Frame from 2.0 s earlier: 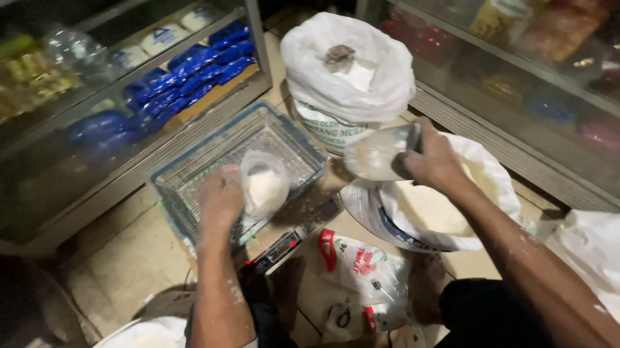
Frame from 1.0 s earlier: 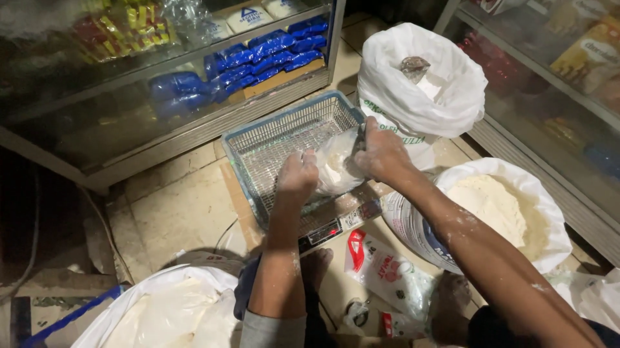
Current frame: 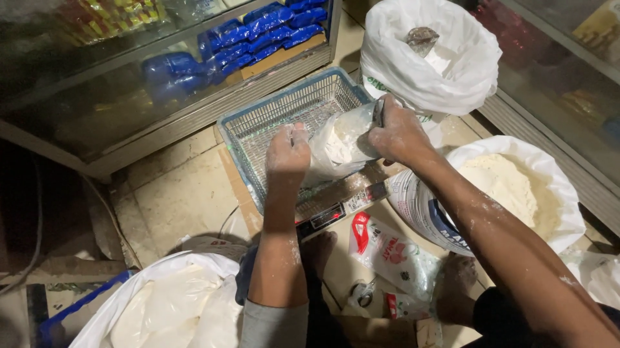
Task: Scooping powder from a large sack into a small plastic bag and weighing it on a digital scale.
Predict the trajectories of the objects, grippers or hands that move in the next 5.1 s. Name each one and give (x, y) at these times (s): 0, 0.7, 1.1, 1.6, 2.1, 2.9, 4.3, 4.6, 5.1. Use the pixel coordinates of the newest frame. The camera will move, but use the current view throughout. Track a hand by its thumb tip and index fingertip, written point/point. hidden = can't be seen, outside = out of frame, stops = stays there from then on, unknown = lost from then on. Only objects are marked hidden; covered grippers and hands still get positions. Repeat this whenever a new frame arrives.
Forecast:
metal scoop: (356, 132) (370, 131) (444, 137) (505, 188) (507, 181) (347, 140) (360, 131) (359, 130) (378, 131)
left hand: (302, 125)/(292, 127) (308, 127)/(298, 129) (301, 142)/(305, 132) (301, 128)/(288, 139) (305, 141)/(292, 141) (305, 137)/(297, 149) (286, 115)/(291, 128) (290, 114)/(296, 127) (317, 117)/(310, 121)
right hand: (375, 129)/(377, 110) (394, 132)/(397, 112) (462, 146)/(469, 125) (514, 195)/(527, 174) (519, 187)/(529, 166) (360, 143)/(350, 122) (374, 134)/(386, 99) (376, 131)/(382, 104) (401, 139)/(404, 121)

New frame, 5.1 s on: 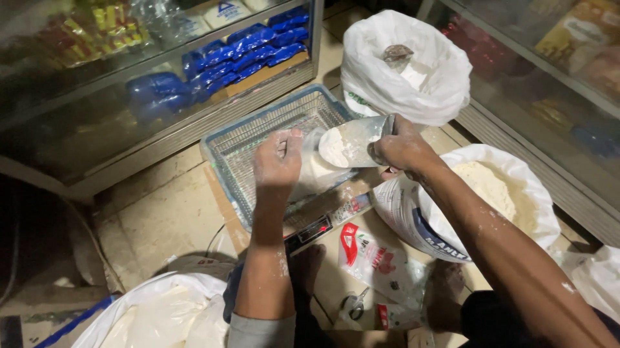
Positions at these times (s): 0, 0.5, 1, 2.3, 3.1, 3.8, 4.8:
metal scoop: (356, 142) (468, 152) (489, 197) (330, 152) (339, 141) (339, 143) (442, 148)
small clear plastic bag of flour: (318, 168) (333, 156) (316, 155) (317, 170) (312, 165) (308, 168) (318, 161)
left hand: (298, 131)/(291, 135) (358, 163)/(336, 154) (342, 174)/(331, 181) (297, 164)/(292, 173) (286, 155)/(273, 150) (275, 139)/(267, 143) (288, 140)/(287, 142)
right hand: (378, 148)/(380, 132) (485, 165)/(495, 152) (501, 203)/(510, 181) (341, 159)/(344, 129) (346, 139)/(356, 121) (353, 135)/(360, 124) (458, 157)/(466, 144)

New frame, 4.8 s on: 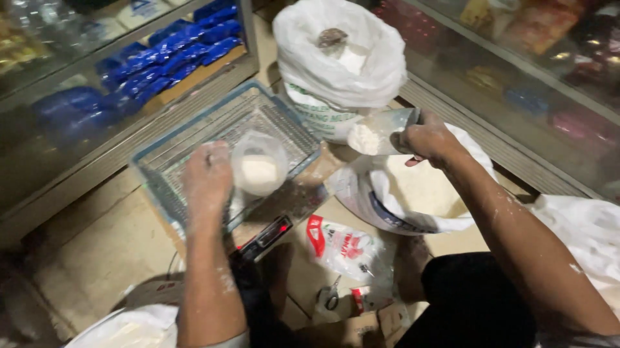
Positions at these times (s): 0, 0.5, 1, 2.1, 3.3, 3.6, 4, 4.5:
metal scoop: (384, 132) (428, 167) (409, 142) (263, 165) (284, 148) (286, 149) (320, 138) (430, 161)
small clear plastic bag of flour: (259, 166) (252, 174) (255, 175) (259, 181) (249, 179) (254, 177) (248, 173) (253, 178)
left hand: (220, 150)/(222, 151) (219, 145)/(215, 156) (222, 145)/(223, 152) (232, 151)/(236, 168) (202, 148)/(209, 157) (207, 150)/(211, 158) (213, 150)/(210, 152) (207, 148)/(215, 160)
right hand: (399, 139)/(405, 124) (440, 171)/(439, 154) (429, 145)/(439, 123) (272, 163)/(278, 136) (300, 145)/(303, 128) (301, 145)/(303, 126) (338, 144)/(340, 129) (442, 163)/(449, 151)

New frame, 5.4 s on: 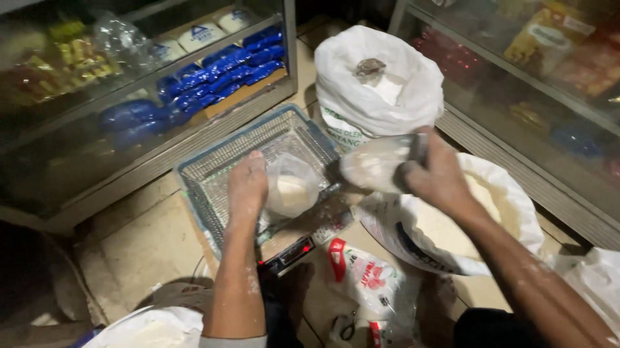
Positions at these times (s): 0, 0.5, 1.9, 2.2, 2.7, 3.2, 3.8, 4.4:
metal scoop: (382, 163) (294, 179) (313, 168) (311, 171) (397, 159) (453, 205) (464, 220) (464, 220)
left hand: (258, 155)/(262, 166) (275, 184)/(269, 185) (246, 155)/(243, 171) (249, 154)/(245, 169) (259, 151)/(253, 162) (253, 150)/(256, 161) (293, 169)/(274, 168) (275, 182)/(276, 177)
right hand: (406, 166)/(407, 140) (311, 176)/(305, 154) (339, 160)/(338, 143) (337, 165)/(337, 150) (412, 165)/(419, 148) (452, 213)/(455, 192) (393, 177)/(393, 162) (303, 179)/(301, 172)

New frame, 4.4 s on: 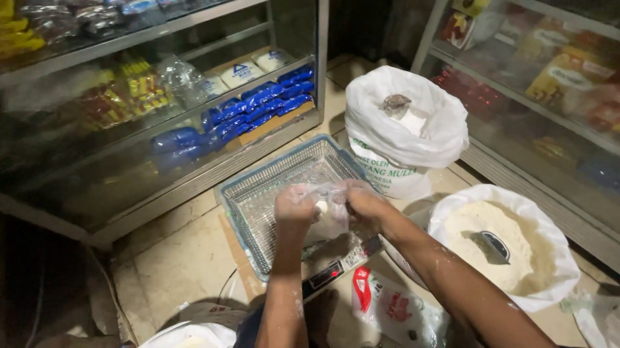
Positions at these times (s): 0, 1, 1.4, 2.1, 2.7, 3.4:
small clear plastic bag of flour: (326, 214) (322, 214) (318, 218) (317, 216) (306, 207) (311, 211)
left hand: (312, 201)/(312, 196) (297, 190)/(304, 172) (301, 206)/(297, 191) (320, 191)/(313, 180) (315, 214)/(307, 211) (309, 194)/(305, 194)
right hand: (335, 200)/(332, 194) (342, 189)/(338, 184) (348, 169)/(336, 173) (309, 209)/(314, 195) (311, 204)/(316, 211) (307, 188)/(305, 178)

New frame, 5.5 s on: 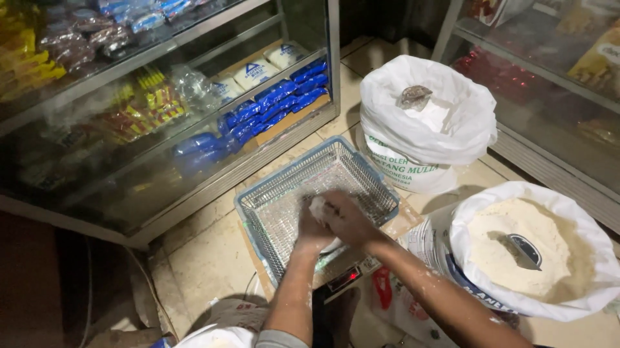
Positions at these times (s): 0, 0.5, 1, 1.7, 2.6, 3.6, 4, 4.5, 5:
small clear plastic bag of flour: (326, 230) (322, 235) (333, 231) (334, 249) (331, 251) (336, 243) (339, 239) (340, 227) (371, 187)
left hand: (320, 206)/(315, 208) (332, 217)/(330, 225) (335, 224)/(330, 209) (342, 238)/(342, 229) (350, 217)/(338, 217) (349, 222)/(342, 214) (354, 217)/(344, 222) (334, 214)/(332, 211) (317, 166)/(320, 168)
right hand: (321, 210)/(313, 201) (314, 221)/(314, 227) (326, 208)/(320, 206) (334, 256)/(325, 249) (327, 238)/(321, 242) (336, 223)/(344, 218) (349, 220)/(352, 213) (369, 215)/(369, 218) (315, 190)/(303, 176)

